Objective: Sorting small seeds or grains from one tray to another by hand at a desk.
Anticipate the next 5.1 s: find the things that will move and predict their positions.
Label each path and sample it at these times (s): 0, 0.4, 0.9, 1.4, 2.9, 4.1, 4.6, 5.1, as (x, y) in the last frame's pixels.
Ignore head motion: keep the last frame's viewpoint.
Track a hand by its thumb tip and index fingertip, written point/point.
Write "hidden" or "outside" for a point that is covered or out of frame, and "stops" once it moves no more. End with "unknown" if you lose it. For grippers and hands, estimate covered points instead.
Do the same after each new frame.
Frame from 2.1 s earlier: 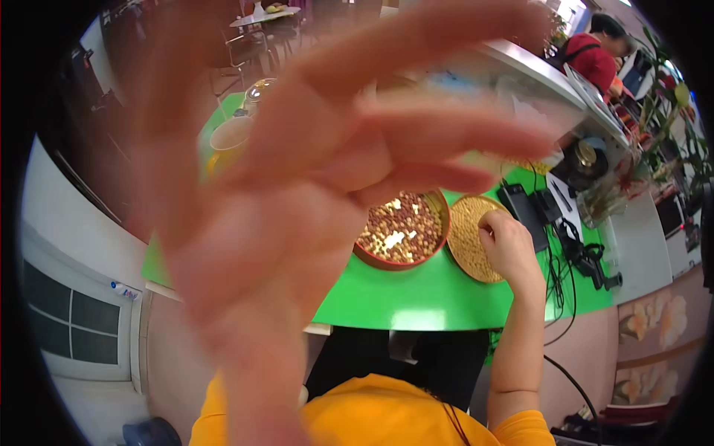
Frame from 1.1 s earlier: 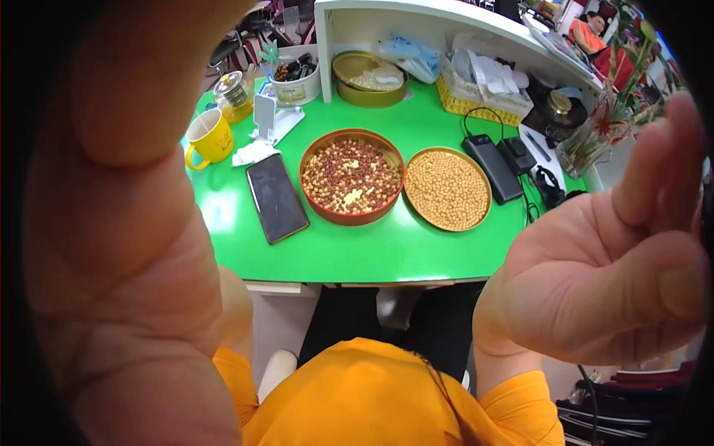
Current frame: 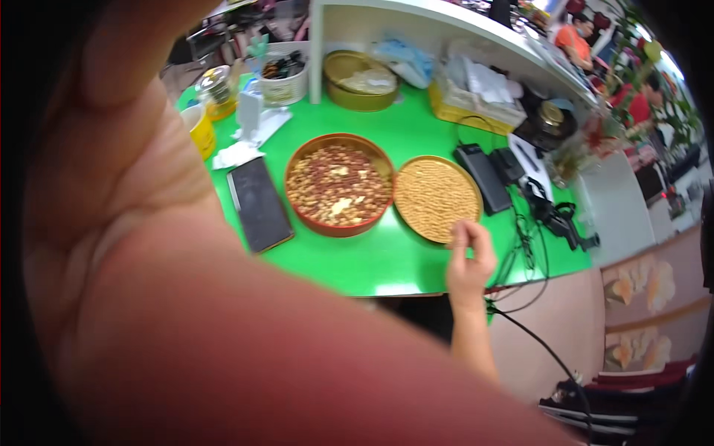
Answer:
right hand: (461, 226)/(464, 222) (392, 164)/(387, 156) (340, 178)/(334, 177) (323, 176)/(316, 173) (344, 190)/(344, 177) (335, 191)/(333, 184) (336, 193)/(336, 187) (330, 194)/(333, 185)

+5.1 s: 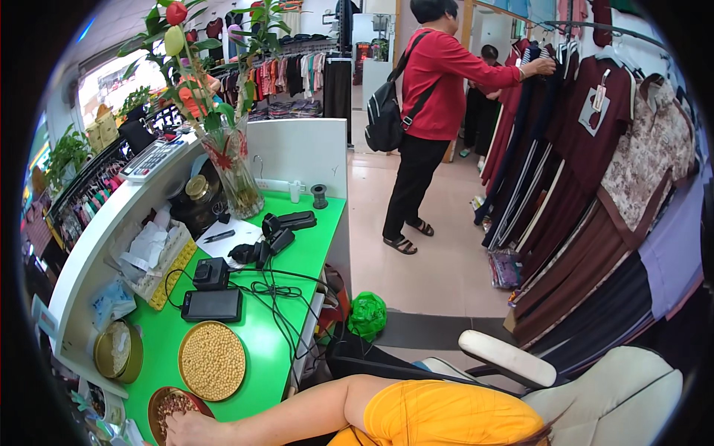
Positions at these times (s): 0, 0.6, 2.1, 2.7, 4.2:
left hand: (147, 443)/(163, 420) (146, 445)/(166, 418) (150, 444)/(173, 411) outside/(133, 430) outside/(140, 436)
right hand: outside/(182, 439) (188, 443)/(180, 436) (165, 390)/(162, 399) (173, 375)/(173, 367) (200, 367)/(197, 362)

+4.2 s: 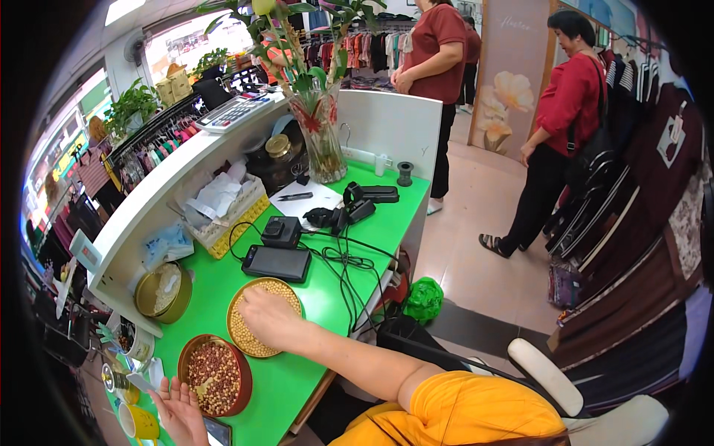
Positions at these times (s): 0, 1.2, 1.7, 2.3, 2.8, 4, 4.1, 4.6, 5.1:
left hand: (150, 390)/(163, 377) (144, 395)/(155, 382) (144, 394)/(156, 382) (145, 393)/(157, 383) (144, 394)/(154, 385) stops
right hand: (250, 321)/(247, 316) (223, 370)/(223, 368) (223, 368)/(222, 363) (212, 359)/(208, 357) (218, 369)/(216, 367) (216, 375)/(214, 371) (217, 374)/(215, 371) (220, 377)/(218, 376) (209, 375)/(209, 374)

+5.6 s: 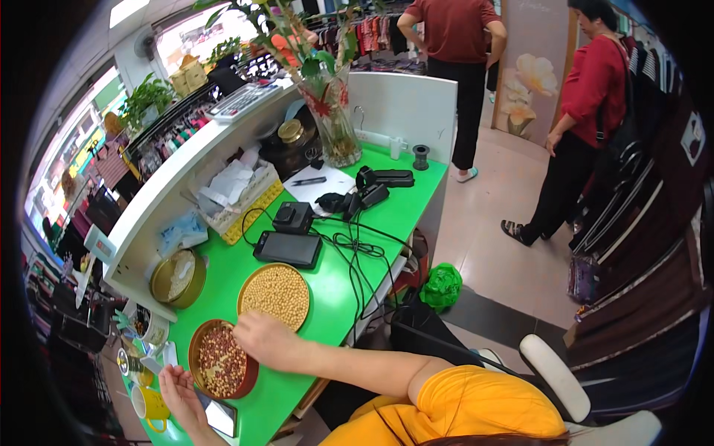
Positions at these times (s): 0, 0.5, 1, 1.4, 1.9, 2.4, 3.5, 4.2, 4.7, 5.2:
left hand: (163, 373)/(168, 365) (177, 375)/(173, 370) (199, 360)/(196, 353) (221, 371)/(222, 368) (222, 365)/(220, 363) (236, 353)/(232, 351) (233, 341)/(228, 340) (248, 344)/(243, 338) (239, 348)/(239, 342) (257, 338)/(258, 334)
right hand: (250, 339)/(247, 333) (262, 379)/(253, 368) (266, 367)/(265, 356) stops

